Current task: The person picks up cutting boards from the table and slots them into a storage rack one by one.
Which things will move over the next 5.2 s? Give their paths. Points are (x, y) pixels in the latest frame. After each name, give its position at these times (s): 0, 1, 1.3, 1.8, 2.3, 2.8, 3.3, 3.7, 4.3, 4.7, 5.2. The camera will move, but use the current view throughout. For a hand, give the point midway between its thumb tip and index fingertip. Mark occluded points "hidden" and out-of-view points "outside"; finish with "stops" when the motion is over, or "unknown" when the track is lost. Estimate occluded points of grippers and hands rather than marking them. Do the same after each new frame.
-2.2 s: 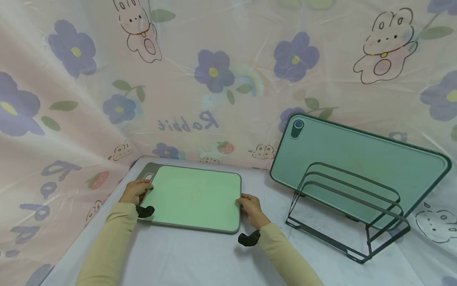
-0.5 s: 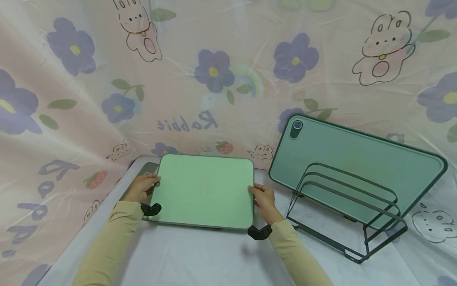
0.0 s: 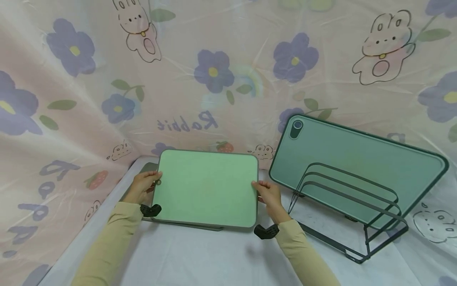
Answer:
light green cutting board: (207, 188) (212, 178) (214, 175) (216, 169) (219, 162) (223, 155) (230, 152) (235, 148) (246, 148) (254, 149) (261, 150)
left hand: (161, 174) (164, 163) (164, 160) (166, 154) (168, 147) (172, 140) (178, 135) (183, 132) (195, 131) (202, 130) (211, 131)
right hand: (257, 184) (265, 177) (267, 175) (270, 170) (274, 163) (279, 156) (287, 153) (293, 150) (304, 152) (311, 153) (321, 155)

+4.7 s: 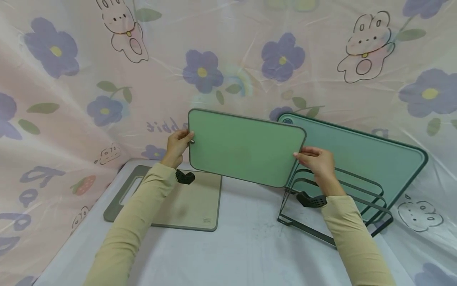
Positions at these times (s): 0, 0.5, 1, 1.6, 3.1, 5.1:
light green cutting board: (245, 149) (252, 149) (259, 151) (272, 154) (309, 164) (336, 182)
left hand: (192, 131) (201, 131) (209, 133) (222, 136) (254, 142) (280, 155)
right hand: (301, 151) (310, 152) (318, 153) (332, 157) (373, 171) unknown

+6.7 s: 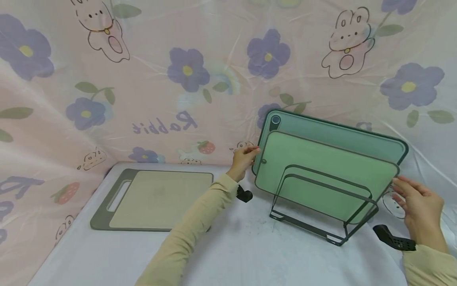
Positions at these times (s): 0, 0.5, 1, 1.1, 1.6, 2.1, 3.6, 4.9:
left hand: (262, 148) (251, 144) (235, 145) (231, 145) (214, 148) (195, 153) (141, 176) (110, 182)
right hand: (399, 178) (402, 169) (372, 159) (365, 158) (325, 155) (292, 160) (239, 191) (222, 199)

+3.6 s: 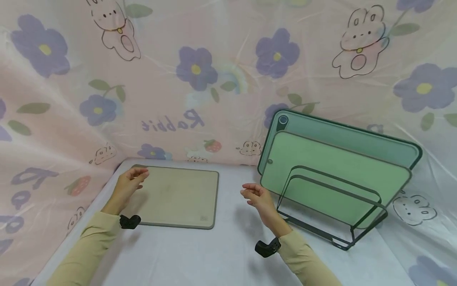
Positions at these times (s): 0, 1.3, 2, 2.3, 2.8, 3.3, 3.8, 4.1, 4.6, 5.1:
beige cutting board with gray handle: (164, 196) (164, 196) (164, 196) (164, 196) (164, 196) (164, 193) (164, 189) (164, 190) (167, 192) (172, 191)
left hand: (148, 172) (120, 177) (118, 187) (119, 188) (118, 190) (115, 191) (115, 190) (115, 189) (119, 186) (126, 186)
right hand: (244, 190) (227, 198) (219, 197) (219, 197) (217, 197) (216, 197) (216, 197) (216, 197) (219, 196) (223, 193)

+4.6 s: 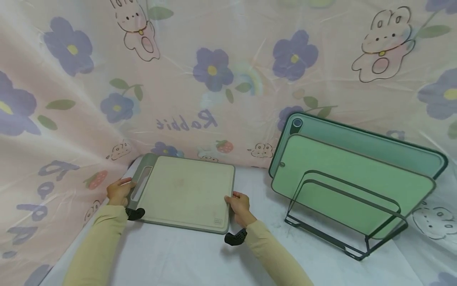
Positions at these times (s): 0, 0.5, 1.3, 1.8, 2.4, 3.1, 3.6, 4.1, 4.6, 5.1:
beige cutting board with gray handle: (182, 192) (186, 191) (194, 186) (199, 179) (205, 172) (209, 164) (214, 158) (221, 153) (228, 150) (238, 152)
left hand: (133, 183) (139, 183) (146, 176) (150, 168) (154, 160) (156, 152) (162, 148) (166, 142) (173, 141) (184, 142)
right hand: (230, 196) (233, 194) (243, 189) (249, 185) (258, 175) (264, 167) (273, 162) (280, 157) (288, 156) (300, 158)

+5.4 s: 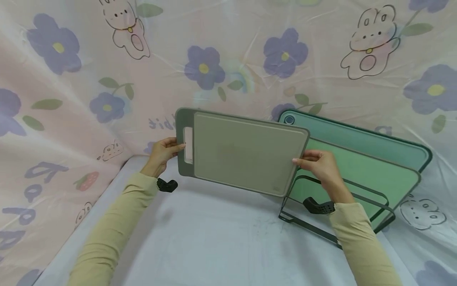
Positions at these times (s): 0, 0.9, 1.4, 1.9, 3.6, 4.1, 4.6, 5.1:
beige cutting board with gray handle: (239, 152) (255, 154) (263, 154) (271, 157) (315, 172) (326, 178) (336, 185) (341, 190)
left hand: (184, 142) (199, 142) (205, 141) (213, 144) (249, 155) (259, 158) (268, 164) (272, 168)
right hand: (299, 158) (316, 162) (328, 160) (337, 162) (388, 183) unknown

